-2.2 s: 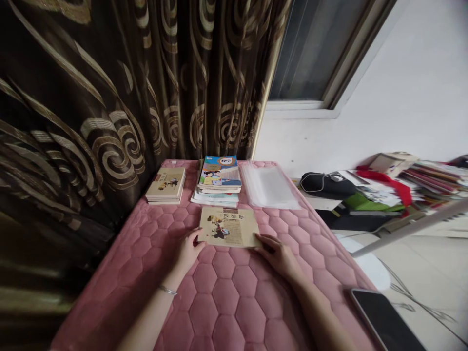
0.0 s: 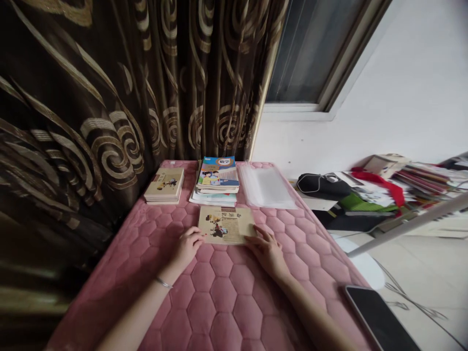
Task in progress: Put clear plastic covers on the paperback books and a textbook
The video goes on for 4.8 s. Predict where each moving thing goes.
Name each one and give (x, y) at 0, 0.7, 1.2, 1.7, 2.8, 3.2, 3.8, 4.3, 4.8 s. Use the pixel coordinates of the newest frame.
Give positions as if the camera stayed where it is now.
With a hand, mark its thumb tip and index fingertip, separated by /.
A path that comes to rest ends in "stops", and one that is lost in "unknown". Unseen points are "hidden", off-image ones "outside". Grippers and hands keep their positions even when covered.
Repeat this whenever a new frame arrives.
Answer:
tan illustrated paperback book: (226, 225) (226, 225) (226, 225) (226, 225) (227, 225) (227, 225) (225, 242) (225, 240) (224, 231)
left hand: (200, 239)/(205, 242) (194, 239)/(201, 227) (217, 245)/(212, 228) (207, 241)/(208, 231) (199, 243)/(200, 234) (209, 240)/(213, 238) (202, 223)/(210, 222) (204, 229)/(208, 220) (203, 226)/(208, 216)
right hand: (248, 242)/(245, 239) (259, 242)/(251, 239) (231, 243)/(240, 233) (238, 242)/(243, 234) (256, 230)/(251, 223) (238, 208)/(236, 208) (244, 244)/(247, 250) (240, 236)/(240, 241) (240, 228)/(239, 234)

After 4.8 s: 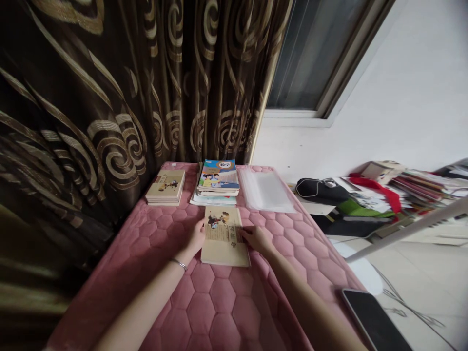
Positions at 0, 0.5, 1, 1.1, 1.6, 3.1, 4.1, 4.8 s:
left hand: (203, 228)/(209, 218) (201, 248)/(206, 242) (209, 255)/(218, 259) (217, 260)/(221, 259) (210, 260)/(216, 257) (210, 261)/(212, 258) (220, 262)/(217, 258) (204, 260)/(213, 259)
right hand: (240, 230)/(239, 236) (249, 257)/(244, 252) (244, 259)/(240, 257) (236, 263)/(236, 256) (237, 263)/(236, 257) (237, 262)/(235, 257) (228, 263)/(234, 256) (247, 263)/(237, 255)

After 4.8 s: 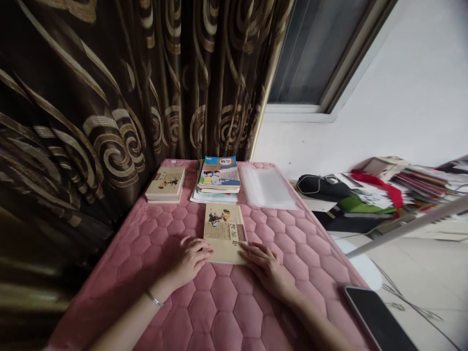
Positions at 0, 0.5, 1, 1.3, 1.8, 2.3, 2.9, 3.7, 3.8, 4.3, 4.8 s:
tan illustrated paperback book: (224, 232) (225, 232) (228, 239) (231, 232) (226, 224) stops
left hand: (205, 258)/(214, 257) (218, 263)/(216, 255) (212, 256)/(212, 258) (199, 225)/(203, 225) (194, 213)/(201, 213) (217, 234)/(220, 234) (220, 240)/(223, 238) (200, 237)/(206, 238) (208, 238)/(212, 240) (212, 238)/(218, 238) (197, 236)/(210, 236)
right hand: (248, 261)/(238, 252) (236, 219)/(233, 212) (237, 212)/(240, 215) (255, 229)/(261, 238) (251, 225)/(255, 236) (254, 230)/(254, 227) (235, 240)/(234, 239) (258, 242)/(250, 241) (249, 241)/(243, 241) (240, 240)/(237, 240) (259, 240)/(250, 239)

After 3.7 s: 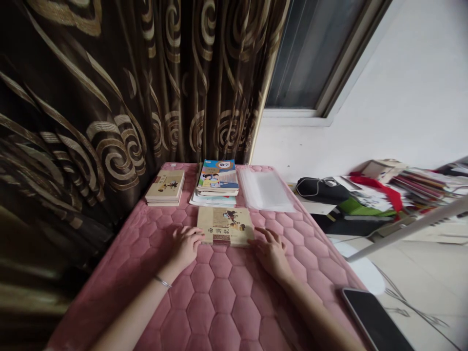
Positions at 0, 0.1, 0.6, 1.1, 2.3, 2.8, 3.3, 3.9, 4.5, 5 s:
tan illustrated paperback book: (225, 225) (225, 225) (225, 225) (225, 225) (227, 242) (223, 236) (224, 234) (227, 230) (230, 224) (228, 218)
left hand: (198, 239)/(205, 240) (206, 240)/(211, 242) (211, 241)/(216, 240) (196, 238)/(209, 238) (205, 239)/(211, 237) (203, 227)/(211, 221) (210, 220)/(208, 225) (210, 222)/(204, 216) (206, 228)/(205, 224) (211, 204)/(210, 206)
right hand: (256, 244)/(248, 243) (247, 243)/(242, 243) (238, 242)/(235, 242) (257, 243)/(248, 242) (244, 238)/(249, 247) (241, 240)/(240, 243) (241, 233)/(235, 239) (245, 225)/(243, 225) (246, 229)/(242, 226) (244, 207)/(245, 218)

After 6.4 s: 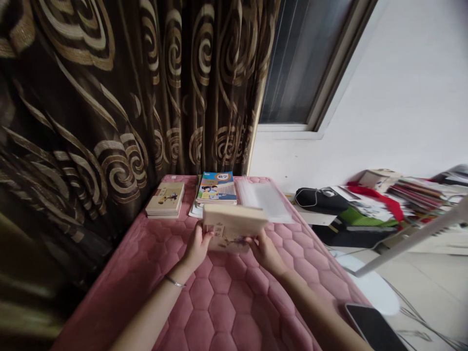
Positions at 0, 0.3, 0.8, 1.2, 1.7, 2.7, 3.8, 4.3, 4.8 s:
tan illustrated paperback book: (233, 229) (229, 247) (218, 266) (213, 243) (210, 242) stops
left hand: (211, 230)/(211, 225) (208, 233)/(209, 233) (213, 238)/(209, 241) (217, 226)/(221, 226) (230, 264)/(234, 259) (224, 256)/(226, 257) (227, 262)/(233, 258) (224, 257)/(232, 256) (227, 257)/(233, 258)
right hand: (247, 236)/(249, 235) (245, 244)/(248, 248) (231, 265)/(233, 276) (249, 256)/(252, 267) (241, 265)/(239, 266) (242, 265)/(237, 267) (236, 262)/(234, 268) (237, 258)/(233, 258) (238, 256)/(234, 259)

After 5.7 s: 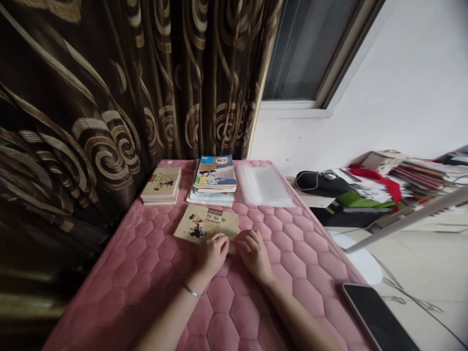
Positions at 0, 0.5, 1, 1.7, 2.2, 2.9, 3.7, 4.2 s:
right hand: (237, 240)/(235, 242) (236, 240)/(235, 242) (236, 241)/(234, 243) (236, 243)/(231, 244) (242, 239)/(238, 241) (237, 248)/(236, 252) (236, 248)/(234, 252) (237, 243)/(233, 247)

